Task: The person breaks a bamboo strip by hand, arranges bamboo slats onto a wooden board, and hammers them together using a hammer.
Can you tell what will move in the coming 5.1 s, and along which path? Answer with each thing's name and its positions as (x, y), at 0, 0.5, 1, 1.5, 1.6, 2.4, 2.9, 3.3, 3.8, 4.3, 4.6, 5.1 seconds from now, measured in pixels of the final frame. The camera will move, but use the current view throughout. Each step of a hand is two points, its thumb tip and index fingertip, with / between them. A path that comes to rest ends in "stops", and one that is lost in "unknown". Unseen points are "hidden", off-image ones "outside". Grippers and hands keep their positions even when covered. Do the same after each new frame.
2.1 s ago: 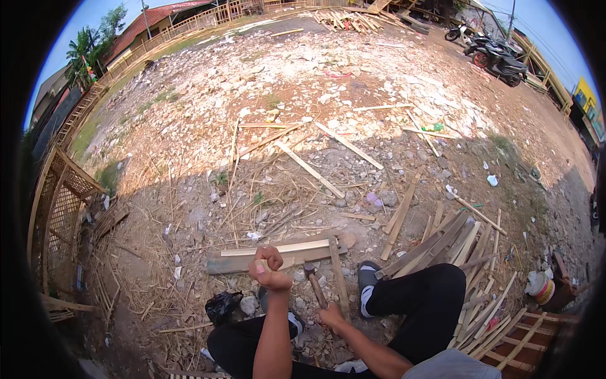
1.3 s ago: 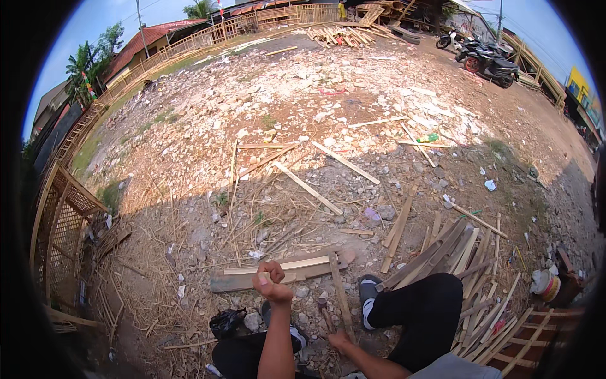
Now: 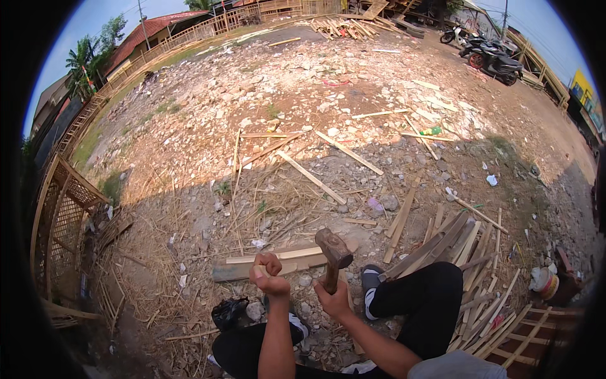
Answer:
hammer with wooden handle: (332, 262) (318, 293) (315, 280) (348, 249) (343, 269) (331, 276) (327, 282) (334, 278) (326, 263) (314, 277) (313, 279) (307, 281)
pale bamboo slat: (287, 268) (283, 268) (289, 268) (271, 269) (273, 269) (259, 272) (267, 269) (273, 268) (252, 278) (245, 272) (250, 268) (252, 267)
left hand: (254, 265)/(267, 270) (252, 262)/(263, 266) (252, 265)/(266, 272) (240, 268)/(248, 274) (244, 265)/(252, 272) (261, 252)/(266, 271) (270, 248)/(275, 268) (272, 246)/(276, 266) (222, 259)/(231, 280) (250, 252)/(254, 272) (254, 248)/(259, 268) (251, 246)/(259, 265)
right hand: (315, 285)/(322, 295) (320, 317)/(322, 316) (314, 301)/(319, 306) (326, 279)/(334, 285) (317, 287)/(324, 290) (307, 292)/(312, 295) (325, 308)/(330, 311) (320, 295)/(325, 298) (321, 292)/(327, 295) (315, 307)/(320, 309) (313, 306)/(318, 307) (311, 302)/(316, 306)

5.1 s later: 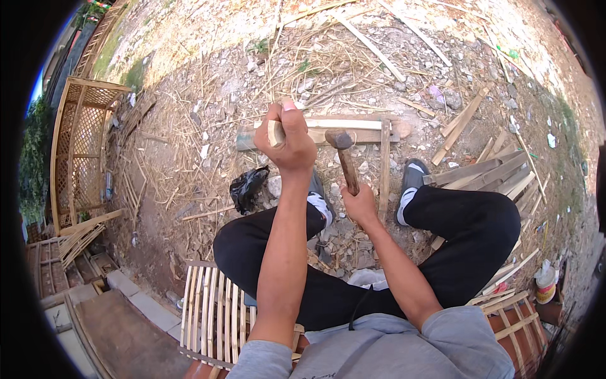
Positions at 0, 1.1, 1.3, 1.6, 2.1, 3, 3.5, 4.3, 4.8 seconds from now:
hammer with wooden handle: (346, 161) (374, 138) (373, 163) (360, 171) (357, 169) (360, 158) (361, 174) (361, 160) (354, 168)
pale bamboo slat: (277, 134) (297, 120) (302, 119) (310, 117) (316, 130) (287, 122) (282, 132) (281, 119) (307, 131)
left hand: (280, 103)/(289, 131) (311, 92)/(308, 125) (310, 91)/(312, 122) (326, 91)/(321, 124) (299, 89)/(300, 123) (300, 93)/(298, 127) (295, 100)/(292, 133) (300, 93)/(295, 124) (294, 102)/(288, 130)
right hand: (344, 187)/(349, 194) (355, 175)/(361, 186) (349, 177)/(354, 187) (356, 199)/(360, 198) (358, 198)/(361, 201) (354, 190)/(358, 191) (358, 204)/(358, 200) (357, 192)/(357, 188) (347, 201)/(349, 202)

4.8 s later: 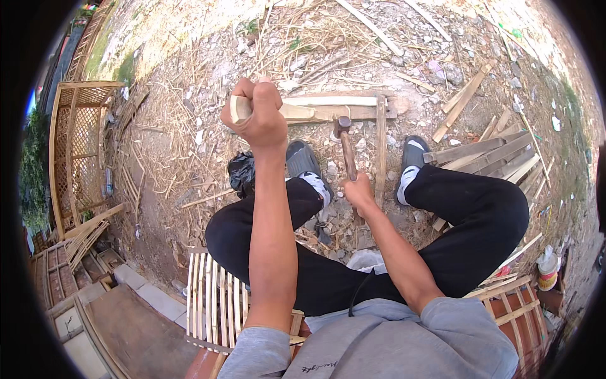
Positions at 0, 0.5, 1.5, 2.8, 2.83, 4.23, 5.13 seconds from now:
hammer with wooden handle: (347, 146) (358, 116) (354, 191) (357, 222) (357, 222) (342, 199) (332, 192)
pale bamboo slat: (286, 112) (264, 119) (252, 122) (347, 181) (347, 181) (370, 162) (365, 169)
L-shaped frame of weathered and pale slats: (381, 152) (381, 152) (381, 152) (386, 136) (385, 136) (383, 148) (383, 148)
left hand: (268, 81)/(264, 113) (289, 90)/(275, 122) (223, 87)/(220, 112) (363, 108)/(343, 106) (365, 109)/(345, 107) (356, 213)/(340, 213) (339, 211)/(329, 206)
right hand: (340, 181)/(343, 181) (329, 150)/(330, 151) (357, 210)/(363, 205) (370, 180)/(385, 171) (370, 180)/(385, 171) (365, 170)/(369, 164) (359, 176)/(362, 169)

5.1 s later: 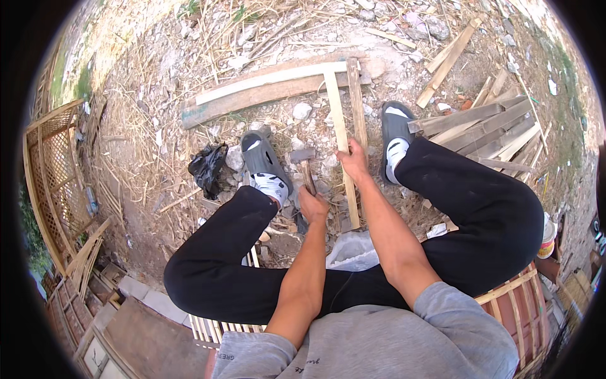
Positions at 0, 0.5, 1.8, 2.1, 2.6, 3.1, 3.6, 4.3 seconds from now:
pale bamboo slat: (342, 144) (343, 140) (341, 141) (341, 141) (342, 141) (342, 141) (340, 141) (313, 98)
left hand: (318, 194)/(307, 189) (317, 189)/(305, 184) (318, 187)/(304, 180) (319, 187)/(306, 180) (320, 184)/(303, 179) (315, 172)/(299, 165) (323, 158)/(316, 162) (293, 116)/(284, 109)
right hand: (336, 153)/(339, 143) (336, 148)/(340, 142) (335, 148)/(338, 145) (336, 149)/(338, 146) (336, 148)/(338, 145) (336, 148)/(338, 145) (333, 150)/(336, 147) (334, 100)/(336, 94)

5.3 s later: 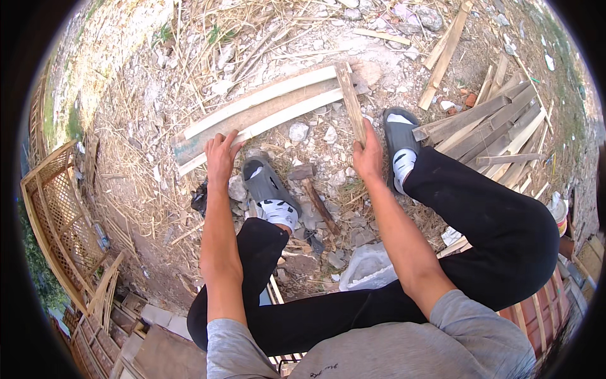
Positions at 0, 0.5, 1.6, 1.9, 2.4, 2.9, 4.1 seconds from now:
pale bamboo slat: (258, 127) (263, 117) (266, 115) (266, 113) (268, 115) (268, 112) (271, 111)
L-shaped frame of weathered and pale slats: (358, 125) (361, 123) (362, 122) (363, 120) (373, 118) (381, 116) (391, 112)
left hand: (242, 144)/(236, 132) (251, 131)/(246, 118) (253, 131)/(248, 116) (253, 131)/(251, 116) (254, 130)/(251, 116) (255, 127)/(254, 113) (255, 125)/(255, 112)
right hand: (358, 143)/(367, 119) (360, 139)/(369, 116) (361, 137)/(370, 115) (361, 134)/(370, 111) (367, 131)/(375, 107) (370, 131)/(378, 110) (380, 125)/(384, 108)

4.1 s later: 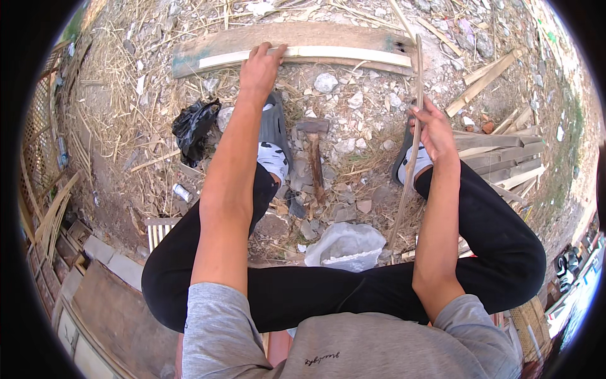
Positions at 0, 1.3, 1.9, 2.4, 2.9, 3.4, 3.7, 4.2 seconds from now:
L-shaped frame of weathered and pale slats: (419, 104) (394, 104) (392, 105) (393, 104) (393, 104) (394, 104) hidden hidden
right hand: (413, 110)/(416, 98) (386, 115)/(404, 98) stops

